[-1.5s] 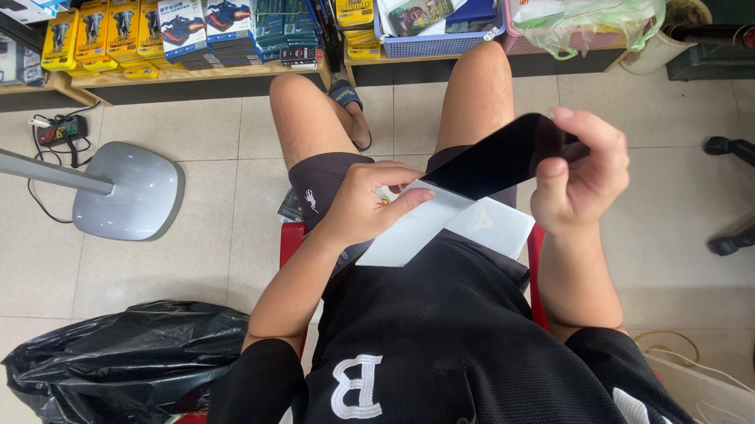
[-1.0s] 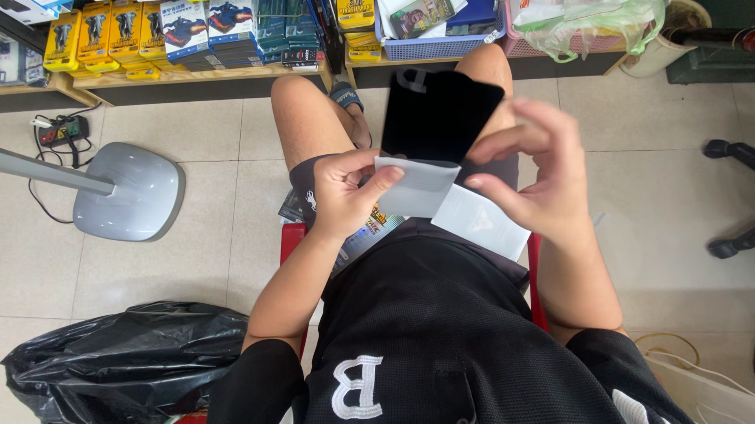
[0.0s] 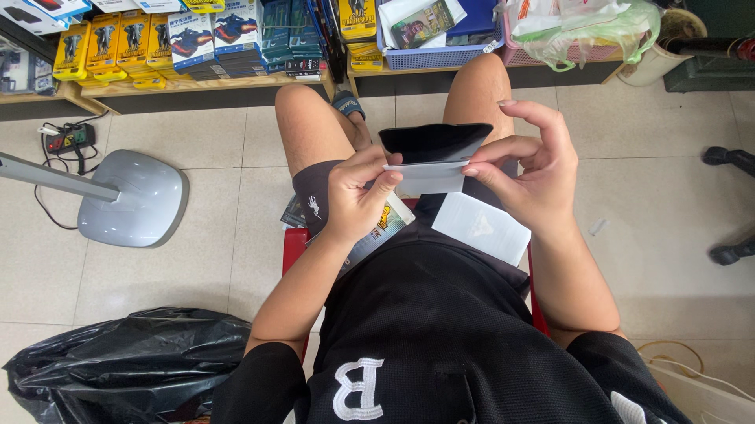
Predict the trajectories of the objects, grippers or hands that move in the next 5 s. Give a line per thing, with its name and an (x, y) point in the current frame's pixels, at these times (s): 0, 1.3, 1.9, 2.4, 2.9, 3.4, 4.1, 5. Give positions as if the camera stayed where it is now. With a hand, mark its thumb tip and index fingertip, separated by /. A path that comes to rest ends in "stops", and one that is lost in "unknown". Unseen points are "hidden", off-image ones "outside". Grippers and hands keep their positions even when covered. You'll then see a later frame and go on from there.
black glass screen protector: (434, 143) (387, 156) hidden hidden hidden hidden hidden hidden
white translucent sleeve: (428, 178) (390, 174) (359, 163) (280, 102) outside outside outside outside
screen protector box labeled 15 PROMAX: (377, 230) (377, 230) (305, 206) (240, 156) outside outside outside outside
left hand: (402, 175)/(394, 179) (357, 179)/(344, 172) (331, 201)/(323, 169) (271, 175)/(229, 105) (408, 39)/outside (488, 16)/outside (538, 13)/outside (597, 44)/outside
right hand: (465, 164)/(505, 108) (429, 149)/(464, 101) (371, 156)/(383, 142) (326, 102)/(349, 72) outside outside outside outside

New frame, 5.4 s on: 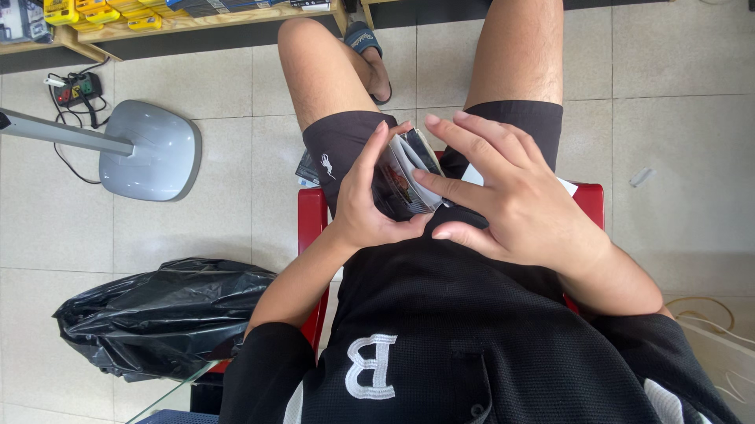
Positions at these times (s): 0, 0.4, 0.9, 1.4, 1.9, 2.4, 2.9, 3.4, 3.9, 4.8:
white translucent sleeve: (513, 183) (513, 183) (513, 183) (494, 160) (392, 123) (462, 215) (419, 252) (363, 285) (346, 298) (343, 271)
screen protector box labeled 15 PROMAX: (403, 179) (403, 179) (427, 156) (401, 177) (369, 239) (283, 401) stops
left hand: (432, 215)/(384, 127) (433, 215)/(383, 131) (430, 193)/(412, 105) (404, 205)/(405, 140) (428, 196)/(352, 68) (460, 246)/(494, 129) (422, 276)/(469, 197) (403, 279)/(448, 206) (388, 277)/(437, 221) (360, 246)/(449, 222)
right hand: (431, 242)/(422, 180) (415, 227)/(410, 180) (478, 146)/(468, 110) (467, 148)/(463, 137) (456, 88)/(454, 67) (475, 215)/(482, 193) (476, 220)/(492, 201) (427, 237)/(423, 222) (415, 241)/(419, 227) (454, 189)/(451, 153)

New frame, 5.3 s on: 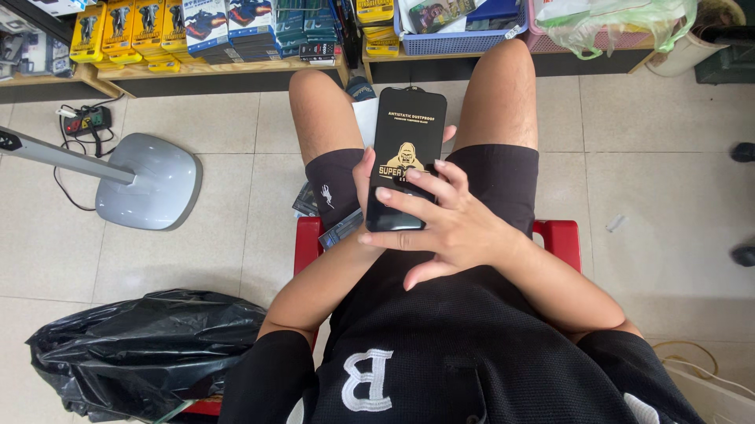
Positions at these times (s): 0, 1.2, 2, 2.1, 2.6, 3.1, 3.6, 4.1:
white translucent sleeve: hidden (420, 208) (409, 202) (416, 203) (431, 222) (424, 201) (433, 218) (446, 198)
black screen protector with gold gorilla logo: (406, 159) (465, 195) (524, 185) (523, 173) (499, 170) (426, 122) (442, 190) (456, 103)
left hand: (362, 142)/(429, 118) (427, 216)/(445, 191) (404, 204)/(405, 175) (410, 205)/(410, 172) (420, 208)/(422, 195) (396, 192)/(392, 189) (409, 197)/(411, 187) (424, 185)/(420, 168)
right hand: (403, 292)/(371, 242) (497, 190)/(498, 175) (585, 187)/(638, 167) (584, 178)/(658, 153) (529, 196)/(577, 128) (468, 194)/(501, 150) (489, 197)/(521, 147) (498, 182)/(525, 130)

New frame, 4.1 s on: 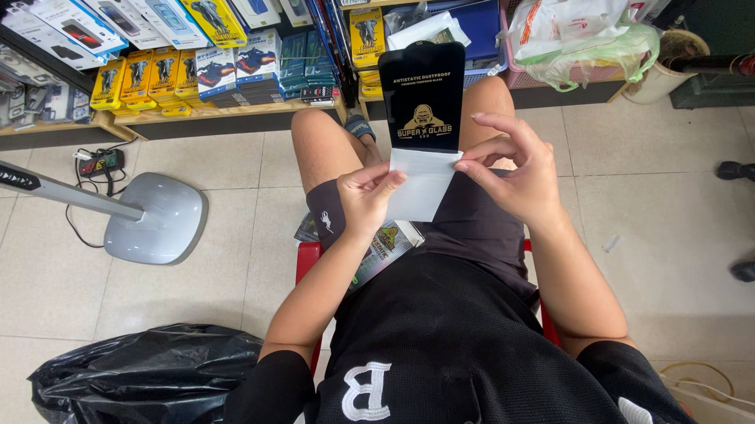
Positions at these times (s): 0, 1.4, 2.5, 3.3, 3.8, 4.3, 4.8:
white translucent sleeve: (420, 184) (395, 218) (365, 212) (353, 189) (337, 188) (350, 189) (431, 167)
black screen protector with gold gorilla logo: (422, 100) (438, 156) (395, 169) (359, 160) (345, 160) hidden hidden
screen protector box labeled 15 PROMAX: (386, 247) (386, 247) (386, 247) (386, 247) (386, 247) (386, 247) (352, 229)
left hand: (402, 176)/(398, 162) (383, 205)/(384, 193) (353, 200)/(353, 190) (335, 178)/(335, 169) (332, 174)/(333, 165) (347, 177)/(346, 167) (361, 252)/(348, 200)
right hand: (461, 163)/(477, 115) (461, 213)/(525, 129) (402, 183)/(414, 128) (365, 197)/(360, 138) (355, 209)/(341, 151) (351, 198)/(347, 153) (436, 152)/(457, 152)

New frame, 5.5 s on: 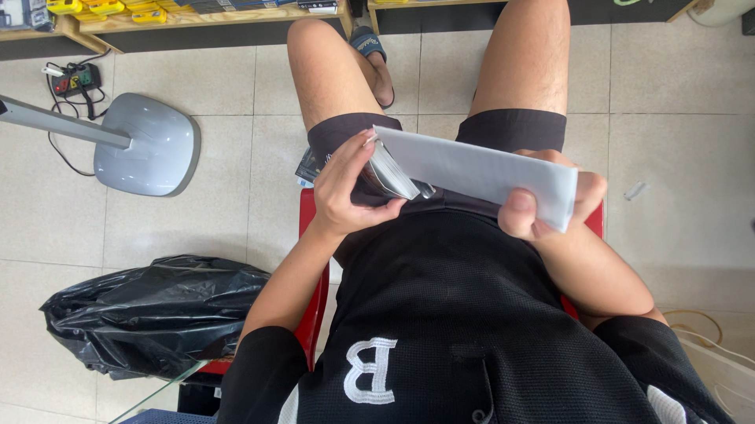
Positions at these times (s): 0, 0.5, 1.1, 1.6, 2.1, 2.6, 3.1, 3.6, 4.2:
white translucent sleeve: (475, 174) (467, 177) (462, 166) (438, 148) (421, 140) (415, 138) (399, 135) hidden hidden
screen protector box labeled 15 PROMAX: (385, 177) (385, 168) (410, 170) (402, 159) (411, 151) (404, 145) (391, 137) (410, 119) (414, 112)
left hand: (403, 190)/(372, 142) (407, 184)/(368, 136) (431, 187)/(392, 125) (425, 176)/(383, 112) (433, 177)/(393, 107) (425, 175)/(388, 104) (416, 164)/(377, 104) (426, 153)/(403, 115) (432, 150)/(411, 106)
right hand: (514, 186)/(561, 181) (504, 200)/(545, 194) (475, 176)/(499, 160) (441, 189)/(455, 133) (426, 189)/(414, 141) (419, 184)/(409, 143) (411, 187)/(390, 137) (423, 163)/(406, 114) (436, 168)/(414, 108)

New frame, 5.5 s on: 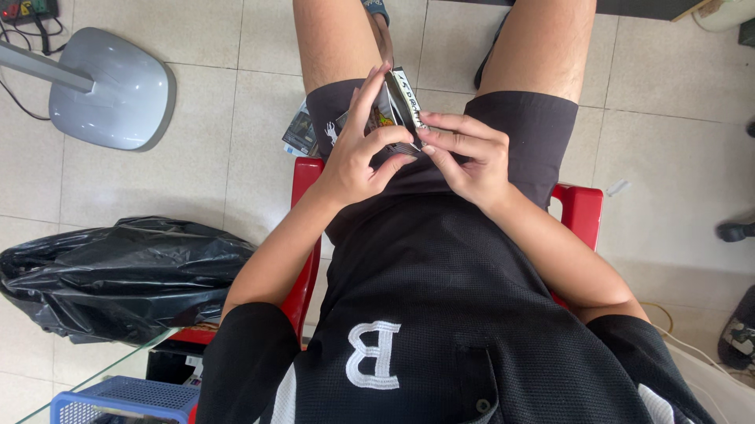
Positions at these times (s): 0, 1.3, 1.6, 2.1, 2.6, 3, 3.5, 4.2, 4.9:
screen protector box labeled 15 PROMAX: (395, 112) (406, 147) (390, 188) (328, 162) (223, 85) (264, 131) hidden hidden hidden
left hand: (415, 157)/(407, 135) (410, 179)/(381, 97) (366, 202)/(367, 175) (299, 210)/(352, 149) (256, 88)/(204, 70) (287, 135)/(239, 107) outside outside outside
right hand: (426, 144)/(421, 127) (418, 171)/(425, 123) (418, 180)/(407, 159) (361, 113)/(339, 78) (296, 85)/(286, 64) (266, 118)/(256, 97) outside outside outside

